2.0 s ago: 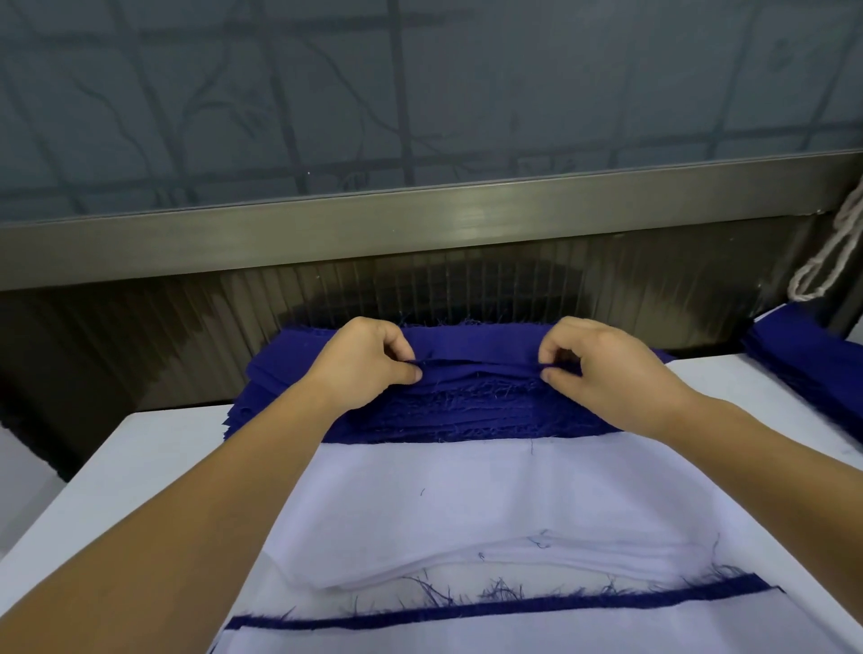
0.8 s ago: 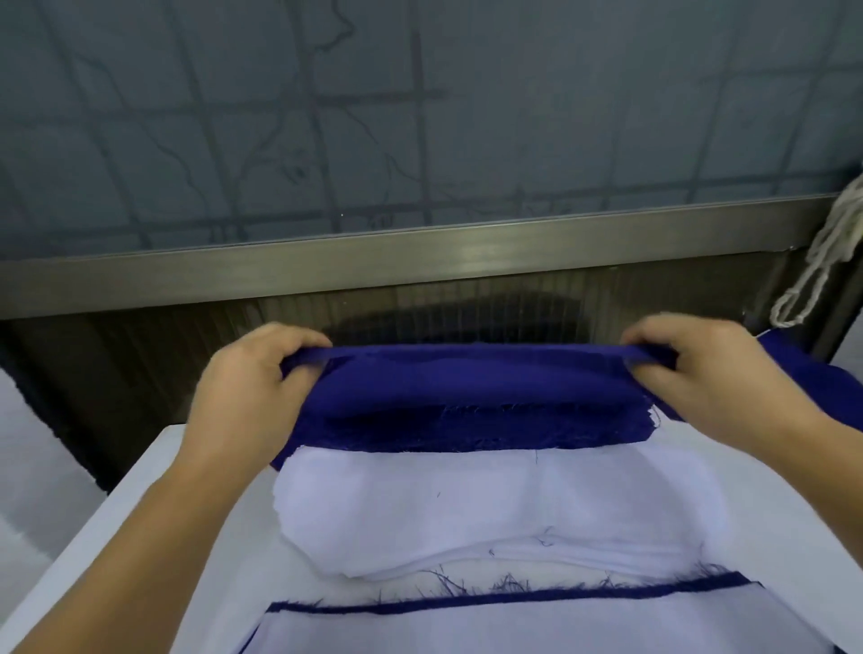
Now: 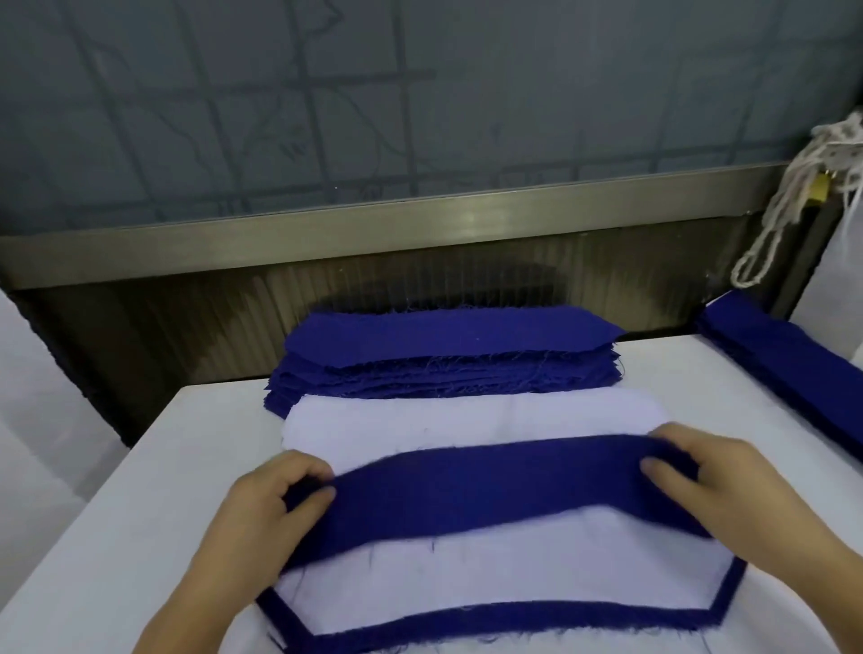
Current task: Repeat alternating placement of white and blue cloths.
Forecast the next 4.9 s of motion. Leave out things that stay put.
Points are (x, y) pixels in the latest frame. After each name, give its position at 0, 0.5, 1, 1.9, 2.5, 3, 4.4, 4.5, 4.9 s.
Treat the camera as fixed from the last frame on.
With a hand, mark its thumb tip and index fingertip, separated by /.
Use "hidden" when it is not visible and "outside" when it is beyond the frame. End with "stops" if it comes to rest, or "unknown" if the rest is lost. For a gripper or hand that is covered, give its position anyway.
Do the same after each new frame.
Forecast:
blue cloth strip: (488, 485) (492, 569) (480, 570) (490, 584) (488, 586) (475, 560) stops
left hand: (322, 496)/(336, 490) (279, 635)/(334, 600) (294, 616)/(325, 591) (379, 603)/(402, 592) (306, 566)/(332, 567) (405, 472)/(403, 428) (378, 478)/(388, 461) (372, 480)/(384, 466) (351, 477)/(366, 459)
right hand: (643, 464)/(641, 469) (689, 559)/(655, 548) (672, 571)/(658, 573) (618, 588)/(583, 576) (673, 550)/(679, 558) (582, 472)/(563, 437) (606, 459)/(583, 450) (599, 457)/(584, 451) (607, 450)/(589, 446)

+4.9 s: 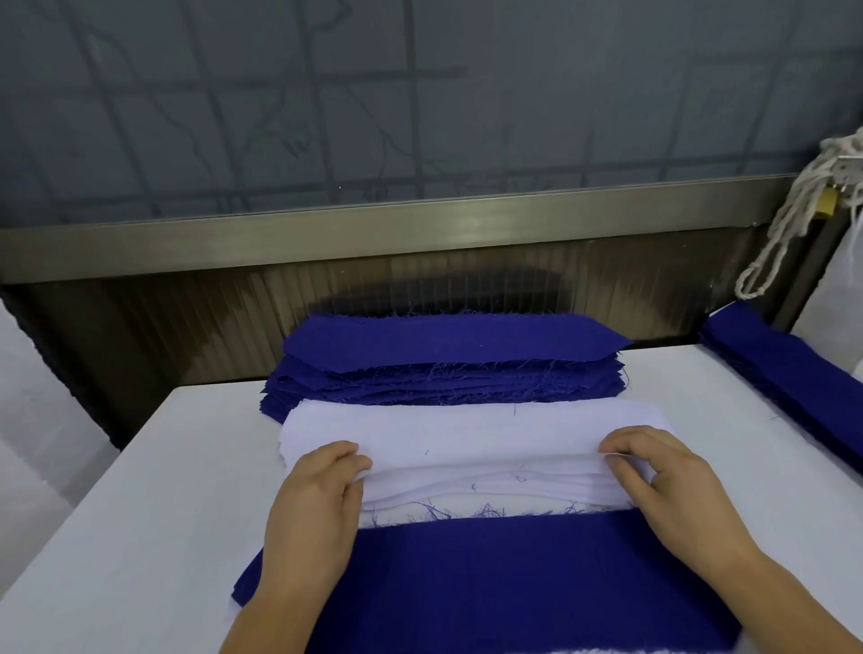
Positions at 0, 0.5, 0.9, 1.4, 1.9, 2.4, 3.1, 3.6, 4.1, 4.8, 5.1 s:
white cloth strip: (483, 440) (500, 510) (495, 538) (503, 571) (499, 583) (497, 593) stops
white cloth strip: hidden (482, 441) (482, 441) (482, 441) (482, 441) (482, 441) (482, 441) (482, 441) (482, 438) (486, 451) (502, 511)
left hand: (352, 487)/(367, 468) (335, 496)/(365, 489) (345, 514)/(342, 528) (349, 603)/(350, 606) (348, 611)/(354, 614) (373, 595)/(355, 612) (412, 507)/(414, 483) (392, 489)/(392, 461) (402, 483)/(394, 449) (386, 497)/(394, 489) (384, 502)/(381, 515)
right hand: (615, 463)/(598, 460) (637, 474)/(630, 479) (624, 494)/(621, 501) (666, 558)/(650, 561) (700, 601)/(680, 578) (713, 570)/(701, 588) (608, 480)/(591, 473) (590, 467)/(575, 451) (589, 463)/(582, 460) (605, 478)/(591, 479) (617, 486)/(615, 499)

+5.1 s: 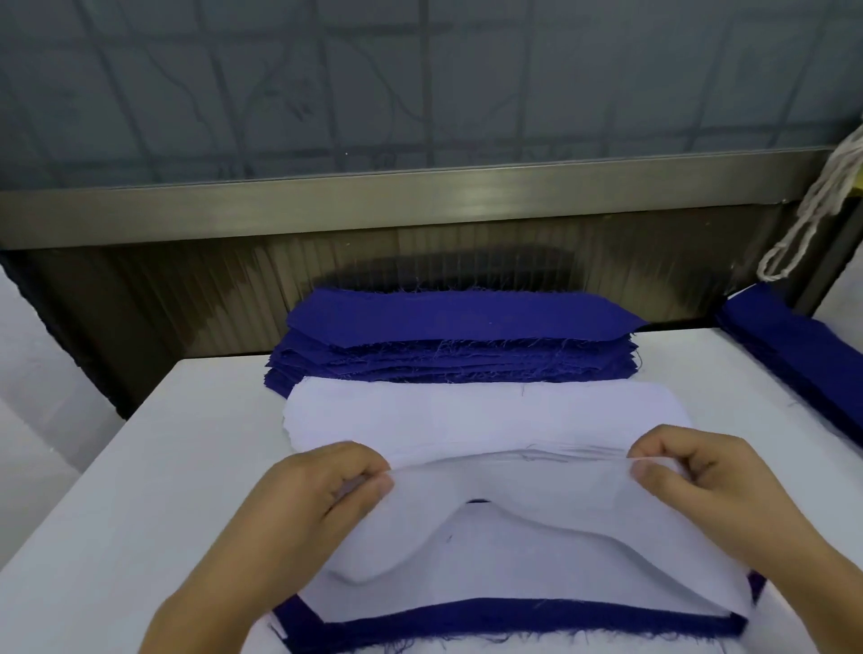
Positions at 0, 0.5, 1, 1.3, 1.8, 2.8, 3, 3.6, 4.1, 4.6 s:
white cloth strip: (510, 490) (510, 534) (507, 518) (503, 534) (505, 540) (501, 547) (498, 547) (498, 550) (499, 547) (504, 531)
left hand: (389, 477)/(385, 490) (378, 526)/(376, 530) (359, 552)/(368, 534) (337, 563)/(360, 539) (308, 595)/(348, 561) (278, 573)/(334, 544) (255, 574)/(314, 552) (402, 572)/(424, 544) (361, 546)/(392, 543) (365, 472)/(377, 439)
right hand: (630, 468)/(628, 481) (633, 514)/(630, 525) (678, 524)/(656, 521) (674, 550)/(661, 563) (681, 564)/(670, 570) (697, 571)/(686, 576) (698, 571)/(684, 577) (686, 561)/(686, 584) (692, 587)/(676, 574) (648, 460)/(638, 434)

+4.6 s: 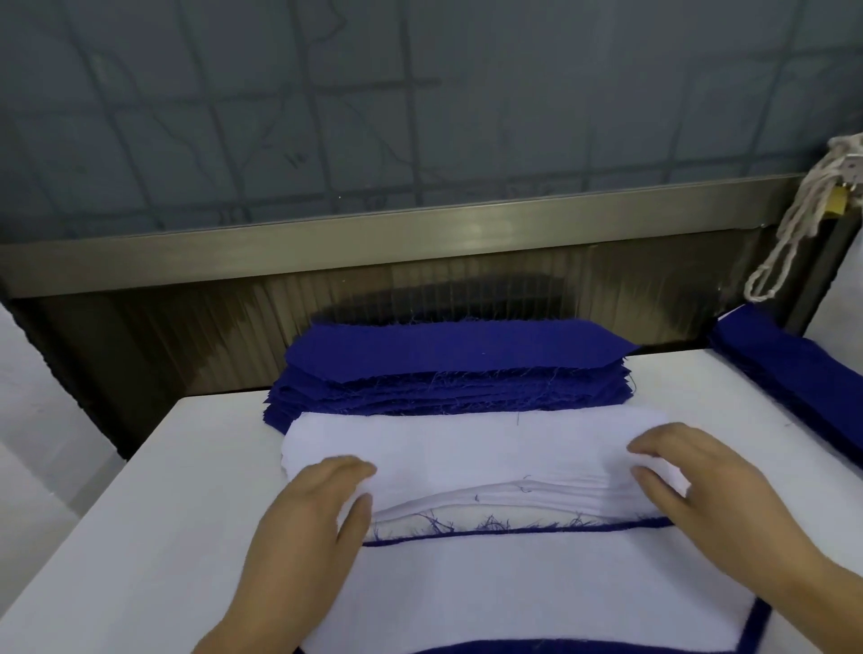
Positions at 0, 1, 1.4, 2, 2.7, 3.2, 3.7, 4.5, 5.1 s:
blue cloth strip: (460, 347) (470, 348) (471, 347) (472, 347) (499, 483) (510, 551) (510, 580) (493, 590) (497, 590)
left hand: (362, 510)/(373, 475) (404, 369)/(407, 364) (394, 369)/(404, 362) (411, 366)/(414, 360) (327, 455)/(359, 457) (355, 543)/(367, 547) outside/(347, 609) (245, 613)/(315, 578) (268, 633)/(322, 614)
right hand: (644, 489)/(631, 462) (558, 361)/(550, 356) (562, 364)/(559, 368) (562, 354)/(553, 350) (655, 424)/(625, 428) (652, 531)/(633, 530) (717, 589)/(669, 565) (690, 636)/(657, 612) (692, 636)/(657, 609)

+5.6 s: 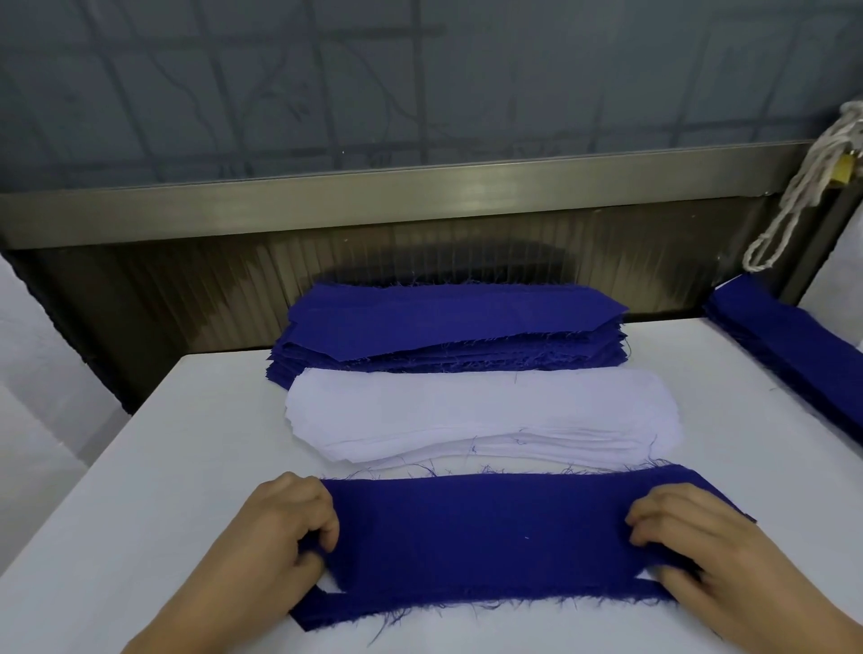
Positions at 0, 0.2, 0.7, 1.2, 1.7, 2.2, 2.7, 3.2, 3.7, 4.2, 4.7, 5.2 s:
white cloth strip: (481, 406) (481, 406) (481, 406) (481, 406) (481, 406) (487, 400) (490, 399) (495, 400) (507, 462) (497, 438) (489, 567) (482, 422)
left hand: (295, 560)/(323, 558) (347, 570)/(341, 566) (384, 570)/(399, 518) (394, 451)/(396, 414) (406, 448)/(406, 415) (393, 457)/(399, 448) (398, 447)/(406, 439) (350, 439)/(367, 420) (351, 463)/(376, 467) (355, 434)/(375, 435) (334, 482)/(347, 499) (336, 424)/(354, 422)
right hand: (662, 559)/(635, 554) (640, 568)/(632, 558) (656, 538)/(637, 526) (628, 465)/(614, 442) (604, 443)/(590, 425) (600, 434)/(592, 434) (607, 427)/(598, 422) (638, 423)/(621, 414) (648, 450)/(644, 455) (629, 419)/(627, 431) (629, 505)/(637, 509) (609, 379)/(602, 383)

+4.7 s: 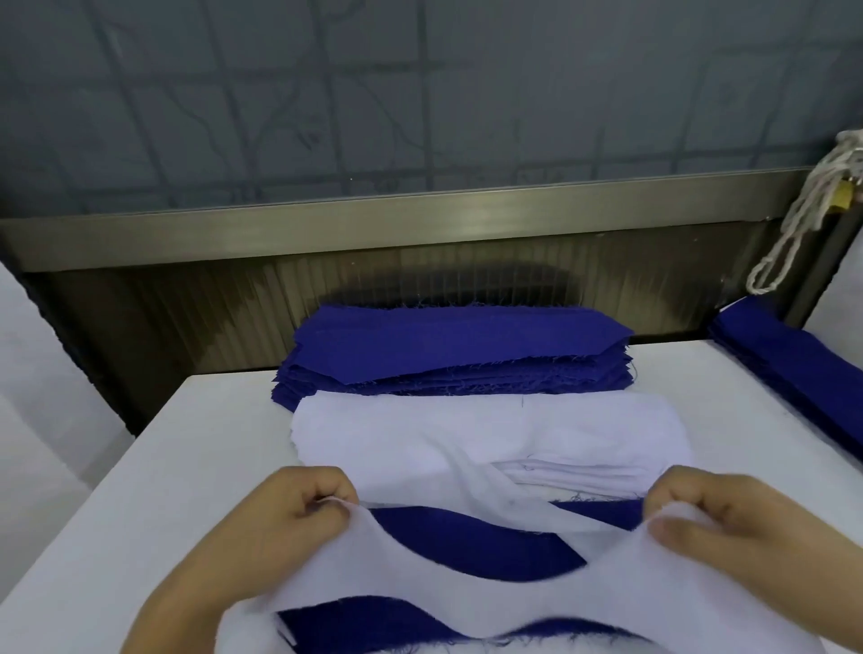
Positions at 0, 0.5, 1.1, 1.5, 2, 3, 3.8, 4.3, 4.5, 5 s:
white cloth strip: (499, 604) (490, 450) (508, 479) (499, 459) (504, 549) (504, 557) stops
white cloth strip: (539, 512) (539, 512) (539, 512) (539, 512) (539, 512) (539, 512) (539, 512) (500, 428) (510, 439) (509, 542)
left hand: (340, 510)/(353, 528) (342, 450)/(361, 449) (340, 471)/(359, 482) (346, 455)/(361, 451) (346, 573)/(362, 581) (374, 569)/(342, 583) (439, 474)/(441, 439) (420, 470)/(428, 465) (380, 454)/(393, 450) (366, 508)/(374, 522)
right hand: (642, 538)/(650, 543) (617, 406)/(610, 410) (657, 432)/(654, 441) (641, 418)/(640, 431) (665, 550)/(647, 562) (664, 573)/(683, 591) (608, 422)/(611, 387) (620, 421)/(606, 409) (639, 438)/(629, 441) (622, 490)/(620, 503)

